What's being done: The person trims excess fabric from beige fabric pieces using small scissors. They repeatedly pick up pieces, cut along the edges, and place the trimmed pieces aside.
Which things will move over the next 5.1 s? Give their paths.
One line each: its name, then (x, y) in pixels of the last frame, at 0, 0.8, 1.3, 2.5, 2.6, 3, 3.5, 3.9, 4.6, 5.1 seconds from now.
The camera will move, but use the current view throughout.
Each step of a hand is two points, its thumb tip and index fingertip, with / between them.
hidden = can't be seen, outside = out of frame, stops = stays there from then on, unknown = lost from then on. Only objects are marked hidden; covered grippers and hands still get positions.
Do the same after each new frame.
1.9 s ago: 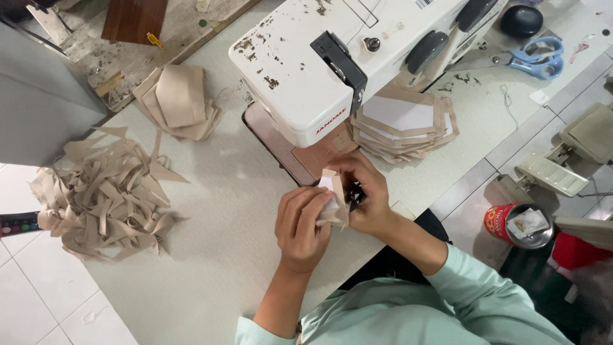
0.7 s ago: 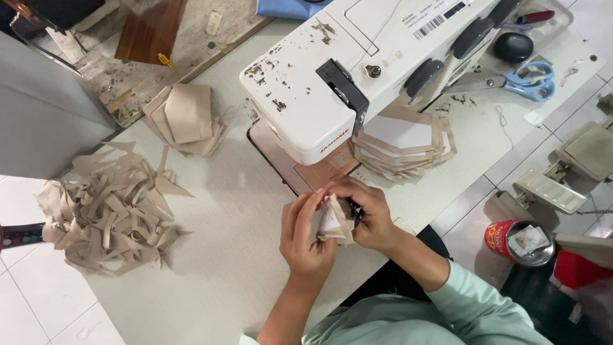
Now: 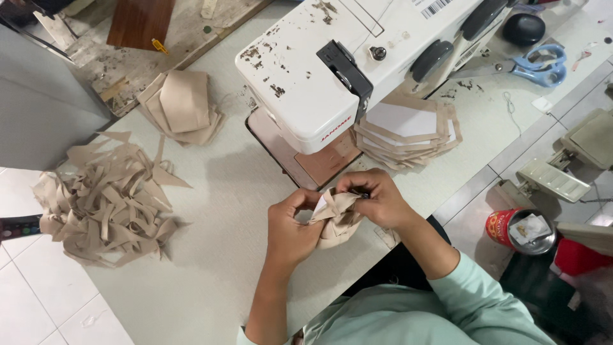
beige fabric piece with white interfacing: (336, 217) (325, 211) (320, 198) (318, 196) (323, 199) (333, 200) (336, 210) (344, 209) (356, 218) (354, 216)
small black thread snips: (360, 193) (353, 185) (356, 174) (351, 175) (353, 172) (366, 174) (367, 180) (374, 180) stops
left hand: (335, 211)/(327, 200) (305, 191)/(316, 210) (310, 196)/(309, 178) (303, 192)/(305, 171) (307, 191)/(312, 176) (313, 192)/(318, 185) (309, 196)/(321, 199) (339, 216)/(341, 192) (339, 228)/(354, 208) (343, 226)/(355, 204)
right hand: (340, 205)/(339, 203) (334, 211)/(333, 204) (334, 189)/(334, 188) (334, 190)/(338, 190) (333, 184)/(338, 189) (341, 178)/(344, 190) (341, 176)/(343, 197) (348, 173)/(353, 195) (345, 183)/(348, 197) (345, 178)/(347, 191)

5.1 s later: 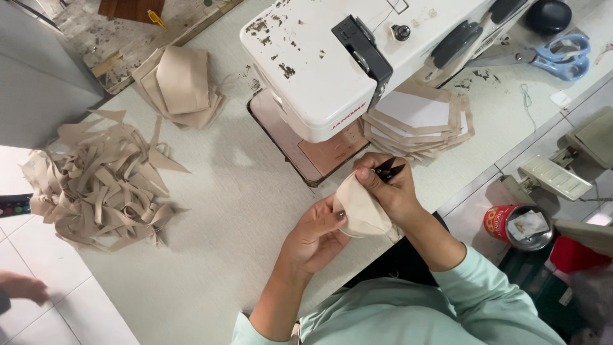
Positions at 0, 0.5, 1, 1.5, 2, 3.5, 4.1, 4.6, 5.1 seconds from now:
beige fabric piece with white interfacing: (360, 206) (361, 205) (364, 207) (361, 207) (351, 205) (332, 196) (329, 192) (323, 194) (329, 196)
small black thread snips: (387, 172) (387, 170) (386, 173) (380, 166) (372, 167) (360, 168) (351, 179) stops
left hand: (347, 216)/(360, 194) (341, 213)/(356, 191) (343, 214)/(360, 195) (346, 218)/(358, 194) (333, 214)/(350, 187) (316, 188)/(326, 174) (319, 185)/(320, 177) (317, 180)/(316, 174) (320, 188)/(323, 176)
right hand: (353, 167)/(354, 181) (353, 166)/(353, 180) (355, 174)/(355, 184) (350, 170)/(352, 179) (340, 171)/(343, 181) (328, 160)/(335, 176) (326, 170)/(331, 184) (327, 169)/(329, 181) (330, 176)/(331, 186)

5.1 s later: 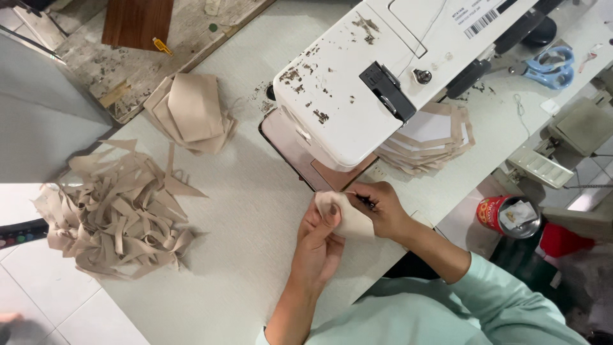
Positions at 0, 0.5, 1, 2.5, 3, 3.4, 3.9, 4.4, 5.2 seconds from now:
beige fabric piece with white interfacing: (346, 215) (332, 190) (359, 179) (361, 170) (354, 199) (351, 194) (352, 195) (335, 184) (197, 101)
small black thread snips: (365, 200) (387, 185) (397, 181) (412, 168) (394, 174) (400, 188) (403, 186) (383, 190) (380, 182)
left hand: (338, 208)/(338, 195) (327, 205)/(316, 184) (357, 206)/(350, 206) (349, 206)/(349, 198) (359, 216)/(349, 205) (341, 206)/(341, 190) (373, 217)/(334, 182) (343, 208)/(305, 175) (166, 120)/(90, 94)
right hand: (346, 196)/(347, 205) (351, 183)/(355, 181) (378, 166)/(375, 172) (391, 157)/(382, 161) (374, 172)/(365, 179) (354, 202)/(366, 186) (369, 174)/(366, 172) (349, 192)/(353, 184) (354, 179)/(355, 178)

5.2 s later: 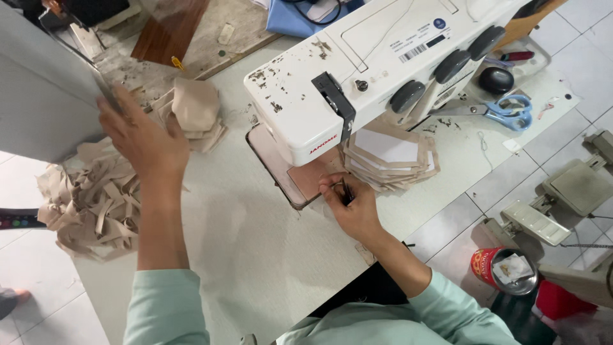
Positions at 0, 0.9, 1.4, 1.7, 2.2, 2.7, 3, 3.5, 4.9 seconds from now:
beige fabric piece with white interfacing: (387, 147) (385, 151) (401, 158) (316, 228) (270, 193) (263, 187) (259, 186) (267, 187) (260, 192)
small black thread snips: (346, 193) (410, 162) (432, 176) (351, 224) (331, 213) (330, 208) (315, 210) (321, 218) (319, 219)
left hand: (169, 117)/(112, 86) (253, 205)/(232, 185) (277, 215)/(300, 197) (322, 243)/(322, 214) (287, 209)/(277, 189) (286, 211)/(279, 194) (281, 212)/(274, 194) (290, 218)/(283, 200) (307, 226)/(287, 199)
right hand: (323, 187)/(324, 186) (386, 169)/(397, 144) (422, 161)/(412, 161) (325, 227)/(325, 229) (304, 228)/(311, 219) (327, 197)/(308, 208) (314, 213)/(305, 225) (311, 217)/(311, 235) (308, 220)/(310, 235)

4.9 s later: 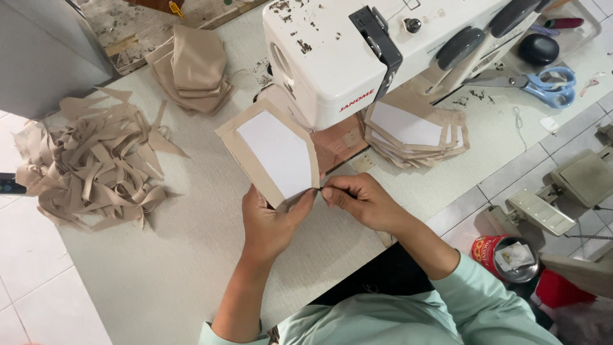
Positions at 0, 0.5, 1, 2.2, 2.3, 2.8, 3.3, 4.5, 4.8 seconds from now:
beige fabric piece with white interfacing: (272, 154) (271, 154) (268, 157) (272, 156) (272, 156) (273, 157) (273, 157) (274, 156) (303, 178)
small black thread snips: (336, 190) (336, 191) (339, 191) (335, 188) (337, 190) (337, 188) (338, 191) (335, 189) (369, 163)
left hand: (324, 196)/(302, 165) (322, 197)/(298, 162) (320, 198)/(293, 160) (309, 194)/(290, 165) (312, 195)/(294, 167) (316, 197)/(298, 168) (314, 197)/(298, 167) (322, 199)/(297, 162) (314, 224)/(319, 213)
right hand: (324, 190)/(326, 207) (324, 191)/(325, 208) (325, 190)/(330, 207) (328, 188)/(327, 205) (326, 190)/(328, 208) (325, 188)/(330, 208) (325, 189)/(328, 208) (326, 189)/(333, 211) (354, 173)/(343, 169)

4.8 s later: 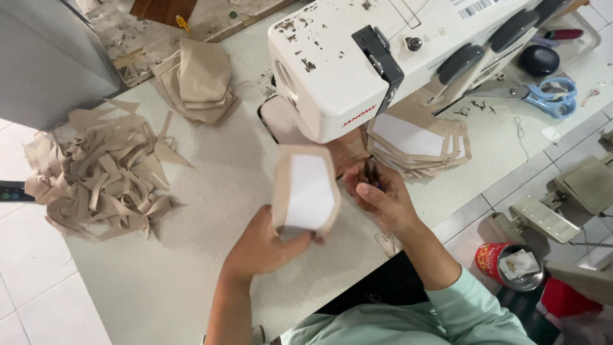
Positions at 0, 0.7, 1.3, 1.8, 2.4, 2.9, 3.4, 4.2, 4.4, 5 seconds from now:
beige fabric piece with white interfacing: (306, 190) (309, 191) (278, 186) (282, 189) (283, 192) (284, 192) (283, 192) (285, 193) (282, 191) (331, 200)
small black thread snips: (371, 174) (374, 182) (331, 197) (330, 198) (333, 195) (335, 197) (334, 196) (334, 198) (333, 198) (385, 172)
left hand: (316, 236)/(321, 225) (331, 202)/(326, 177) (305, 196)/(307, 173) (312, 197)/(321, 176) (319, 200)/(327, 175) (319, 201)/(327, 178) (319, 202)/(329, 179) (322, 201)/(332, 187) (316, 200)/(330, 180) (289, 203)/(293, 208)
right hand: (355, 185)/(345, 181) (338, 184)/(354, 184) (330, 198)/(326, 214) (329, 197)/(331, 220) (330, 197)/(331, 218) (331, 200)/(332, 219) (329, 199)/(334, 220) (330, 199)/(339, 219) (328, 198)/(335, 221) (352, 179)/(354, 175)

